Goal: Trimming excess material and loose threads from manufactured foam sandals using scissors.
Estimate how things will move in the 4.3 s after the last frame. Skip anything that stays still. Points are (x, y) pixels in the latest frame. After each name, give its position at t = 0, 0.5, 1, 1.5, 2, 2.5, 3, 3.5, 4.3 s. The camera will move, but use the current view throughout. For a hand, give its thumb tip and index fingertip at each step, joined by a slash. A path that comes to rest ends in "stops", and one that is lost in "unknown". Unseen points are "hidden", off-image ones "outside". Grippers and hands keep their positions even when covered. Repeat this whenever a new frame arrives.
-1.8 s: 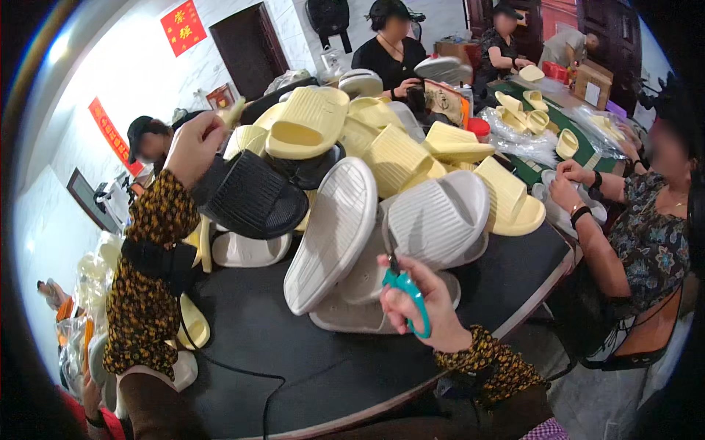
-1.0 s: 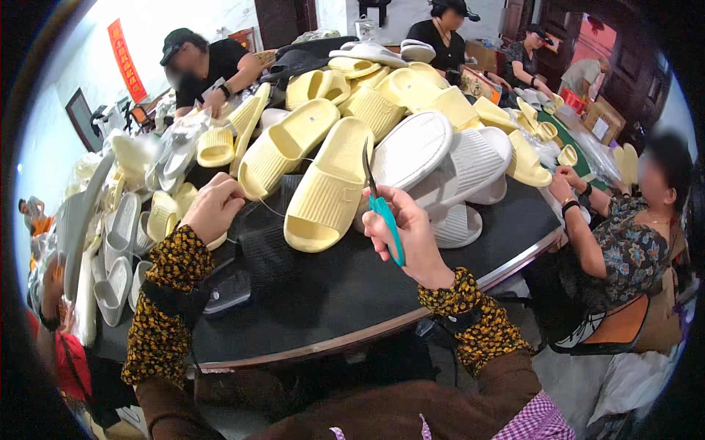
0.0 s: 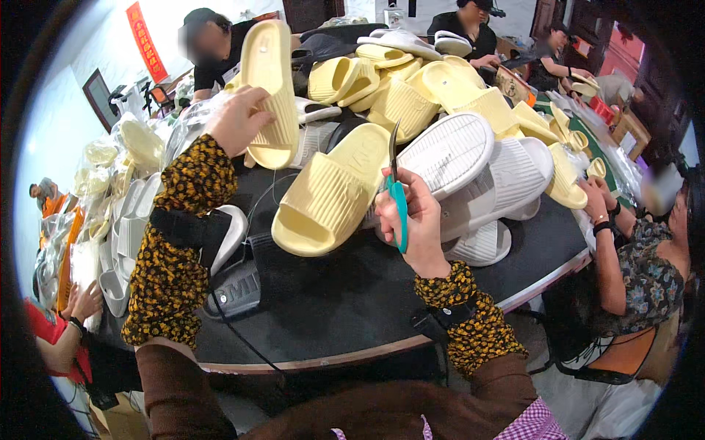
teal-handled scissors: (397, 198) (386, 197) (363, 217) (368, 212) (431, 183) (415, 193) (307, 232) (320, 242) (319, 238)
yellow foam sandal: (269, 93) (285, 46) outside (386, 61) hidden hidden hidden hidden hidden
yellow foam sandal: (331, 191) (340, 133) outside (395, 60) stops
thin loose thread: (260, 198) (260, 198) hidden hidden hidden (291, 187) (262, 196) (281, 203) (273, 194)
left hand: (269, 118)/(268, 100) (284, 27)/(277, 33) outside (397, 35)/(391, 32) (216, 184)/(220, 175) (267, 220)/(271, 201) (241, 215)/(245, 221) (254, 224)/(261, 226) (249, 210)/(256, 214)
right hand: (381, 202)/(386, 173) (373, 196)/(374, 180) (352, 208)/(349, 197) (356, 205)/(357, 194) (422, 171)/(428, 160) (403, 186)/(405, 175) (299, 234)/(294, 218) (311, 252)/(306, 234) (306, 249)/(304, 231)

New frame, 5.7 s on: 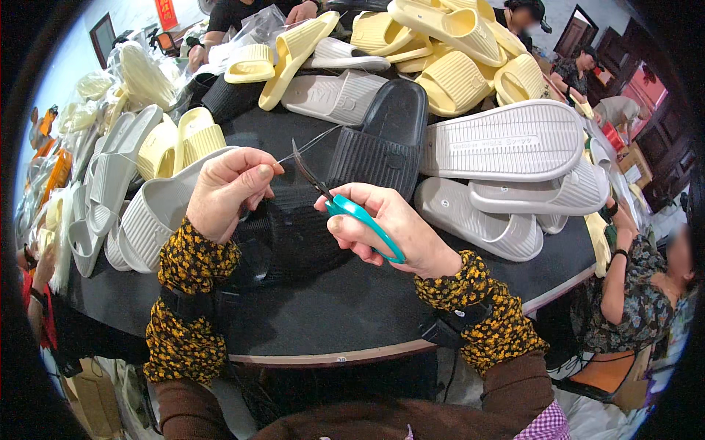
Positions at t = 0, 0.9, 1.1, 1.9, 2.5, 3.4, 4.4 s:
teal-handled scissors: (347, 211) (363, 200) (368, 201) (367, 196) (413, 163) (422, 146) (403, 167)
black foam sandal: (289, 236) (289, 236) (289, 236) (289, 236) (289, 236) (298, 262) (323, 237)
black foam sandal: (383, 145) (383, 145) (383, 145) (383, 145) (383, 145) (393, 197) (392, 219)
thin loose thread: (303, 148) (169, 230) (140, 317) (158, 335) hidden hidden hidden
left hand: (267, 165)/(274, 172) (146, 220)/(161, 208) (89, 288)/(98, 275) (141, 347)/(142, 344) (132, 282)/(131, 259) (303, 262)/(326, 230) (347, 236)/(363, 212)
right hand: (329, 221)/(321, 211) (350, 203)/(343, 196) (347, 194)/(341, 187) (349, 185)/(342, 180) (393, 158)/(383, 143) (411, 140)/(426, 125) (392, 172)/(403, 144)

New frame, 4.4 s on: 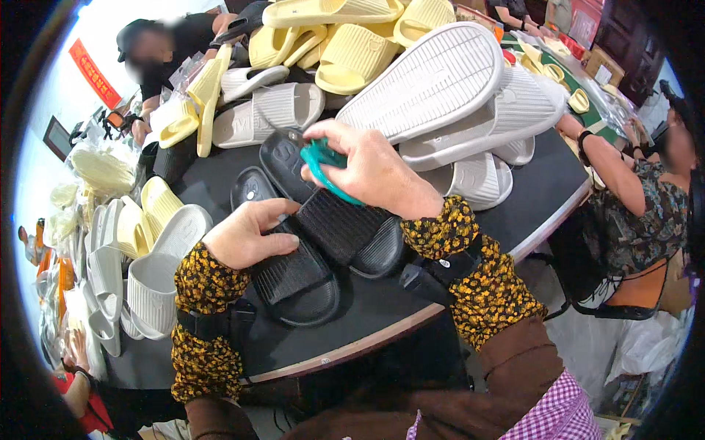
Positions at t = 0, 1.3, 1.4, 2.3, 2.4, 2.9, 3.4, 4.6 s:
teal-handled scissors: (319, 159) (311, 175) (312, 177) (322, 162) (322, 162) (324, 157) stops
black foam sandal: (283, 251) (225, 150) (232, 155) (248, 200) (249, 201) (256, 205) (258, 205) (265, 212)
black foam sandal: (336, 211) (155, 126) (163, 123) (213, 122) (214, 123) (227, 125) (233, 126) (243, 138)
left hand: (294, 244)/(306, 215) (185, 164)/(160, 139) (193, 165)/(168, 139) (232, 195)/(218, 152) (233, 194)/(221, 150) (245, 200)/(237, 159) (246, 206)/(241, 158) (251, 201)/(245, 164)
right hand: (309, 169)/(311, 138) (308, 189)/(308, 146) (311, 188)/(310, 149) (309, 176)/(322, 138) (309, 175)/(323, 137) (311, 166)/(325, 136) (314, 160)/(328, 129) (309, 162)/(325, 134)

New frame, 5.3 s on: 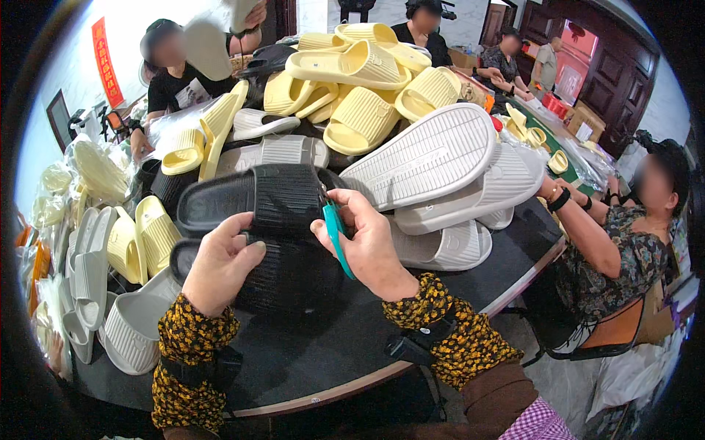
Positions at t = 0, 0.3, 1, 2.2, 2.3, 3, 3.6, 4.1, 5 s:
teal-handled scissors: (332, 220) (328, 225) (325, 222) (324, 221) (323, 222) (327, 222) (342, 216) (339, 221) (342, 201)
black foam sandal: (267, 275) (273, 292) (275, 291) (267, 260) (267, 261) (264, 263) (257, 264) (261, 245) (275, 221)
black foam sandal: (264, 200) (272, 216) (269, 219) (254, 189) (254, 190) (251, 190) (246, 199) (237, 176) (238, 145)
left hand: (261, 246)/(255, 217) (274, 256)/(267, 231) (277, 260)/(269, 235) (250, 234)/(244, 205) (251, 234)/(244, 206) (256, 230)/(248, 203) (265, 232)/(255, 205) (249, 224)/(237, 190) (225, 219)/(219, 181)
right hand: (312, 226)/(326, 201) (310, 228)/(323, 204) (310, 230)/(322, 204) (308, 231)/(320, 204) (308, 231)/(320, 204) (312, 229)/(324, 202) (320, 224)/(330, 200) (317, 224)/(327, 200) (326, 203)/(343, 182)

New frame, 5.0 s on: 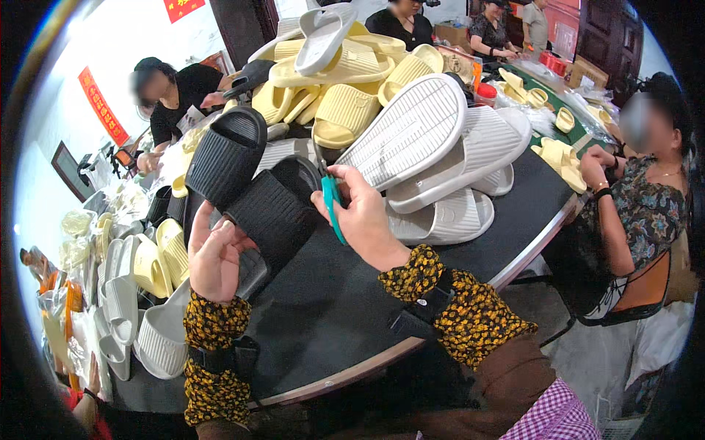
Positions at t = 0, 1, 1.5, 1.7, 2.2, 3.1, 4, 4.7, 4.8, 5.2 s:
teal-handled scissors: (329, 191) (352, 177) (401, 147) (397, 151) (362, 165) (337, 197) (334, 191) (311, 210) (310, 210) (302, 218)
black foam sandal: (270, 220) (269, 236) (284, 172) (268, 188) (274, 249) (270, 275) (239, 244) (474, 57) (477, 55) (446, 56)
black foam sandal: (226, 159) (151, 205) (176, 316) (190, 321) (226, 334) (250, 343) (218, 321) (330, 121) (349, 109) (361, 104)
left hand: (225, 225)/(217, 194) (141, 240)/(152, 227) (171, 351)/(157, 338) (183, 348)/(171, 331) (212, 341)/(198, 311) (221, 370)/(213, 346) (173, 358)/(174, 332) (231, 164)/(236, 142) (257, 147)/(261, 127) (293, 130)/(292, 113)
right hand: (313, 196)/(328, 174) (329, 180)/(344, 164) (378, 140)/(392, 125) (377, 144)/(384, 132) (343, 171)/(347, 151) (322, 208)/(322, 196) (320, 184)/(320, 191) (298, 211)/(307, 201) (298, 213)/(309, 202) (293, 224)/(304, 205)

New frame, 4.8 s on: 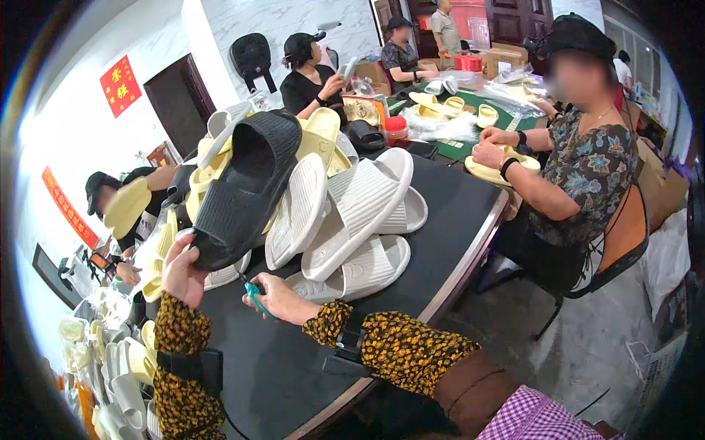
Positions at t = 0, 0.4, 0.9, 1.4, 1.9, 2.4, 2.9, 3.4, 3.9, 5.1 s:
teal-handled scissors: (253, 293) (250, 300) (250, 301) (259, 329) (307, 288) (333, 262) (313, 296) (251, 356) (225, 356) (241, 339)
black foam sandal: (256, 170) (273, 155) (259, 174) stops
black foam sandal: (229, 220) (251, 203) (287, 237) stops
white foam sandal: (297, 209) (297, 209) (297, 209) (303, 216) (325, 185) (348, 170) (392, 189) stops
left hand: (193, 253)/(193, 234) (220, 229)/(218, 213) (223, 227)/(211, 209) (295, 268)/(282, 212) (326, 223)/(311, 197) (345, 207)/(328, 182) outside unknown
right hand: (243, 298)/(252, 285) (243, 307)/(250, 289) (246, 308)/(254, 305) (260, 333)/(269, 331) (286, 294)/(292, 289) (314, 268)/(315, 264) (311, 309)/(303, 297) (255, 370)/(244, 354) (225, 368)/(220, 358) (233, 351)/(234, 339)

